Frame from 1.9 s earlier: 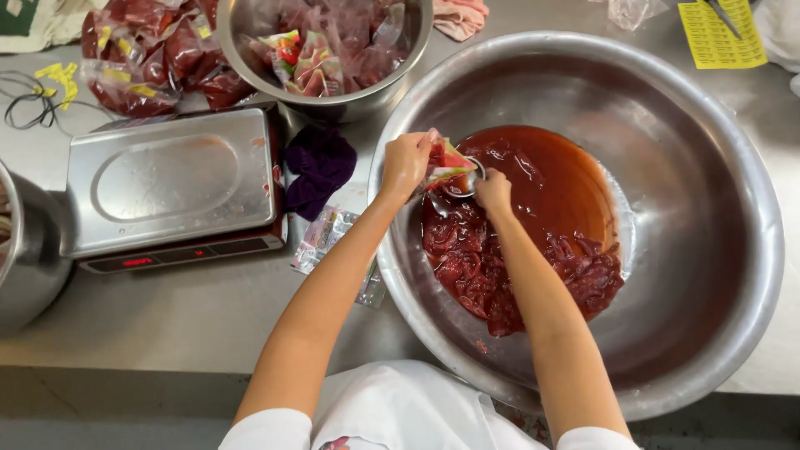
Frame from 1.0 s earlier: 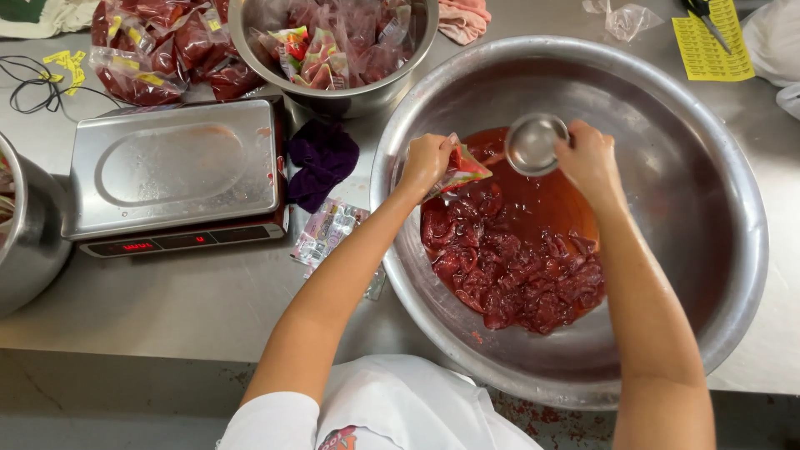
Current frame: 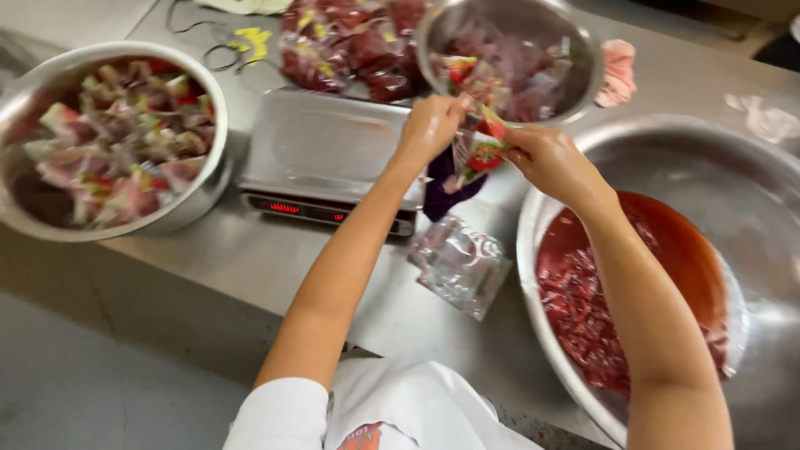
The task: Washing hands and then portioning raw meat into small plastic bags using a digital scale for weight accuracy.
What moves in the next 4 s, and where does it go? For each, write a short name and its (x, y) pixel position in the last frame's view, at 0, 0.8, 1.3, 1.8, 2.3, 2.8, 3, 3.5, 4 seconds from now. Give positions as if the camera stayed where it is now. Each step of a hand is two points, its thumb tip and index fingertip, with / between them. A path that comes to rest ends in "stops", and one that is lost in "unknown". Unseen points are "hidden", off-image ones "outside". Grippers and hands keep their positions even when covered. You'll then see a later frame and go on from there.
small metal cup: (641, 284) (641, 284) (641, 284) (641, 284) (641, 284) (651, 278) (721, 264) (699, 204) (688, 260)
printed plastic bag: (481, 144) (351, 140) (355, 139) (356, 143) (409, 128) (598, 225) (611, 229) (613, 221) (609, 217)
left hand: (464, 102)/(462, 119) (329, 118)/(331, 121) (327, 118)/(326, 107) (325, 118)/(351, 112) (403, 104)/(426, 100) (608, 198)/(613, 191) (621, 209)/(622, 205) (614, 198)/(613, 198) (610, 193)/(609, 195)
right hand: (508, 157)/(502, 148) (372, 157)/(386, 112) (361, 147)/(371, 99) (358, 146)/(354, 95) (616, 231)/(621, 217) (671, 280)/(674, 275) (731, 276)/(739, 272) (716, 220)/(718, 218) (708, 263)/(718, 264)

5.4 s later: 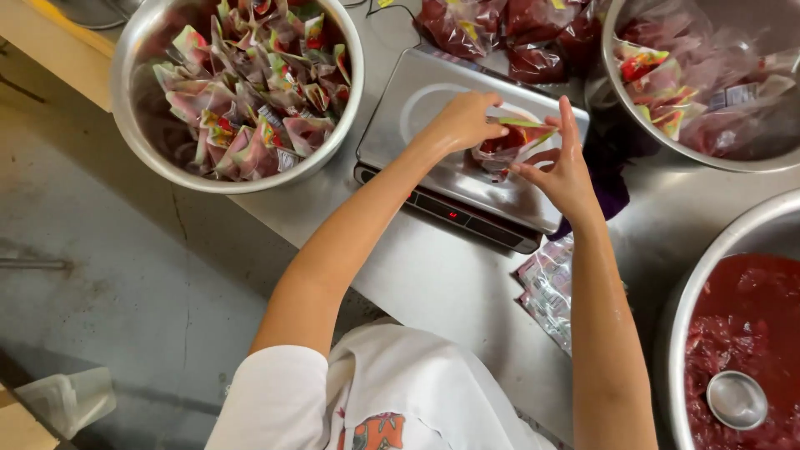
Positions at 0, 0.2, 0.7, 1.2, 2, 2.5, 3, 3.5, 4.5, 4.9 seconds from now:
printed plastic bag: (510, 146) (511, 145) (514, 145) (607, 114) outside (741, 133) hidden hidden hidden hidden
printed plastic bag: (550, 294) (550, 294) (550, 294) (550, 294) (550, 294) (550, 294) (550, 294) (550, 294) (578, 298) (576, 276)
left hand: (507, 132)/(501, 107) (505, 139)/(500, 112) (497, 144)/(486, 134) (609, 70)/(615, 64) (720, 113)/(717, 124) (737, 117)/(744, 114) (723, 213)/(756, 194) (568, 313)/(577, 302) (589, 316)/(592, 302) (569, 281)/(576, 276)
right hand: (517, 165)/(570, 96) (510, 168)/(568, 99) (493, 180)/(552, 107) (625, 104)/(625, 82) outside (760, 120)/(773, 116) outside (608, 358)/(606, 349) (594, 300)/(589, 303) (583, 275)/(583, 285)

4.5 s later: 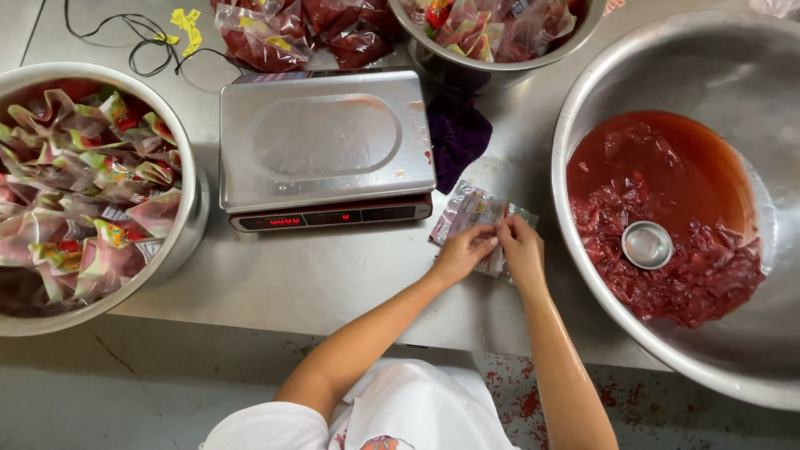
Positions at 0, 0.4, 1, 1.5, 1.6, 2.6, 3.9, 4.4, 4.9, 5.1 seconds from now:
printed plastic bag: (485, 230) (470, 212) (527, 171) (713, 172) (720, 179) (698, 183) (659, 160) (643, 164) (656, 166) (647, 163)
handful of raw meat: hidden hidden hidden hidden hidden hidden (661, 156) (742, 134) (650, 158) (651, 152)
left hand: (500, 241)/(499, 227) (470, 220)/(474, 212) (534, 164)/(536, 158) (729, 165)/(740, 156) (755, 174)/(768, 164) (709, 164)/(724, 152) (681, 130)/(678, 125) (652, 130)/(647, 131) (674, 143)/(675, 143) (673, 123)/(669, 131)
right hand: (500, 225)/(499, 229) (474, 210)/(480, 217) (542, 184)/(548, 184) (769, 201)/(763, 188) (703, 199)/(694, 198) (694, 324)/(674, 306) (658, 168)/(661, 158) (769, 145)/(755, 133) (634, 183)/(632, 186) (665, 167)/(652, 165)

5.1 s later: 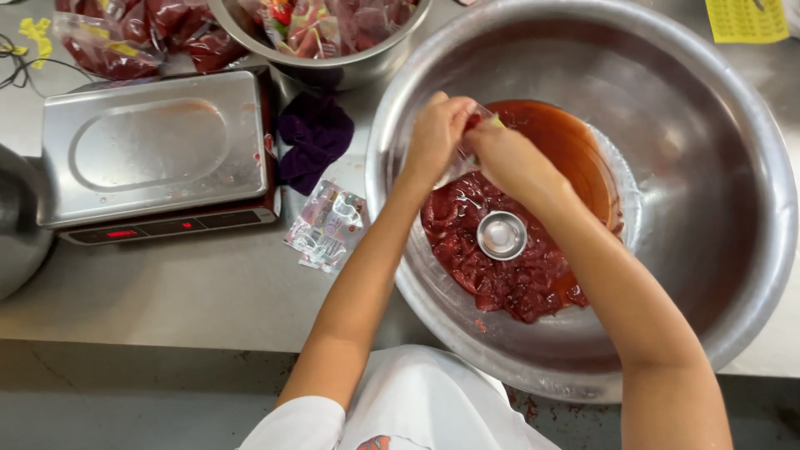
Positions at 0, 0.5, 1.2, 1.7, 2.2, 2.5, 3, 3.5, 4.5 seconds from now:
small metal cup: (501, 235) (501, 235) (501, 235) (501, 235) (501, 235) (501, 235) (501, 235) (501, 235) (565, 148)
printed plastic bag: (462, 144) (202, 137) (196, 147) (195, 145) (199, 149) (287, 103) (476, 106) (223, 133) (190, 141)
small piece of raw meat: hidden hidden (451, 176) (461, 191) (490, 171) (503, 135) (496, 81) hidden hidden
left hand: (470, 101)/(475, 109) (195, 98)/(193, 104) (284, 131)/(267, 113) (228, 100)/(220, 78) (225, 117)/(219, 98) (261, 62)/(268, 54) (479, 55)/(485, 61) (214, 98)/(210, 102) (211, 109)/(204, 86)
right hand: (482, 147)/(472, 146) (506, 130)/(491, 126) (462, 187)/(452, 173) (466, 194)/(455, 189) (494, 169)/(478, 165) (519, 134)/(502, 126) (511, 86)/(503, 63) (520, 198)/(517, 188) (582, 136)/(584, 125)

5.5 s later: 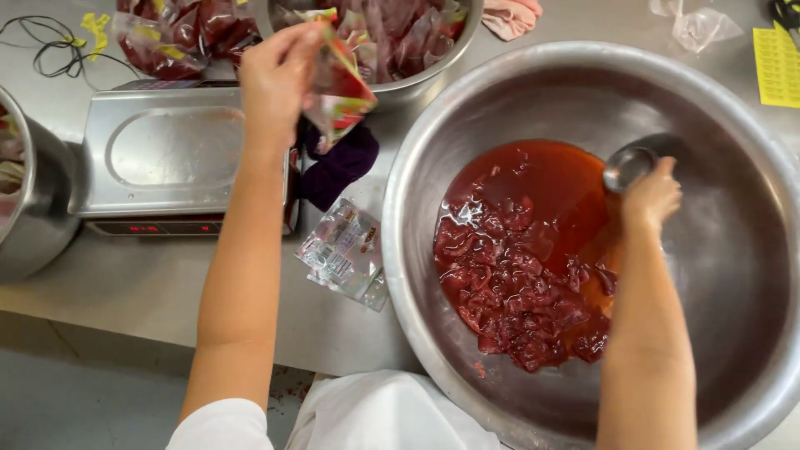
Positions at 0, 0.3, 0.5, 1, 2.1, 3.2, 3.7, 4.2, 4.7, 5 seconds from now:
small metal cup: (630, 170) (540, 170) (552, 150) (556, 130) (566, 130) (572, 246) stops
printed plastic bag: (335, 90) (476, 132) (500, 164) (503, 172) (495, 170) (381, 129) (170, 131) (184, 133) (194, 135) (197, 144)
left hand: (316, 37)/(326, 31) (479, 76)/(486, 82) (506, 123)/(511, 129) (501, 142)/(504, 148) (495, 139)/(496, 150) (359, 75)/(356, 99) (142, 106)/(160, 106) (148, 112)/(150, 104) (155, 118)/(148, 113) (179, 127)/(174, 131)
right hand: (650, 181)/(659, 170) (554, 181)/(554, 172) (568, 159)/(569, 152) (586, 138)/(586, 123) (590, 143)/(591, 132) (416, 139)/(408, 136) (185, 133)/(175, 127) (189, 145)/(199, 84) (202, 144)/(206, 83) (190, 160)/(185, 93)

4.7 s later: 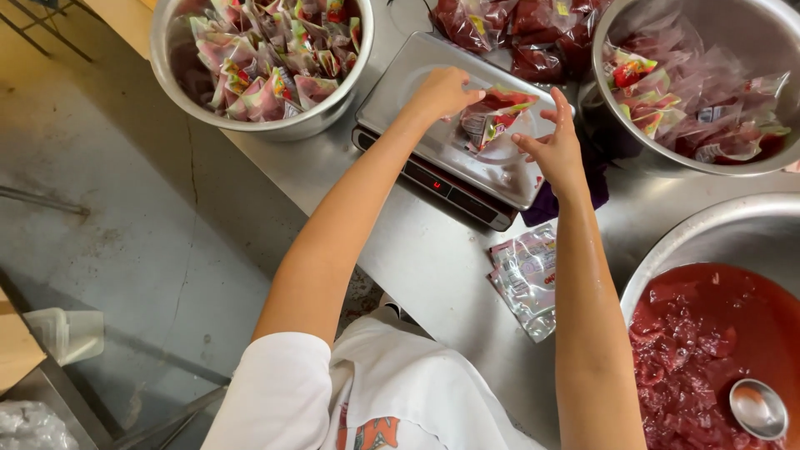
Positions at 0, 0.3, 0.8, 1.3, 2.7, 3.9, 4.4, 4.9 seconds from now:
printed plastic bag: (494, 119) (488, 127) (632, 85) (753, 118) hidden hidden hidden hidden
printed plastic bag: (526, 278) (526, 278) (526, 278) (526, 278) (526, 278) (537, 271) (557, 241) (691, 250)
left hand: (484, 93)/(467, 81) (486, 106)/(473, 105) (611, 29)/(612, 34) (687, 134)/(702, 120) (575, 246)/(583, 236) (520, 296)/(520, 289) (544, 270)/(543, 262) (679, 248)/(712, 237)
right hand: (515, 136)/(554, 90) (477, 137)/(515, 84) (651, 79)/(652, 65) (765, 119)/(747, 119) (769, 229)/(761, 203) (541, 295)/(544, 289) (540, 273)/(549, 272) (696, 293)/(712, 290)

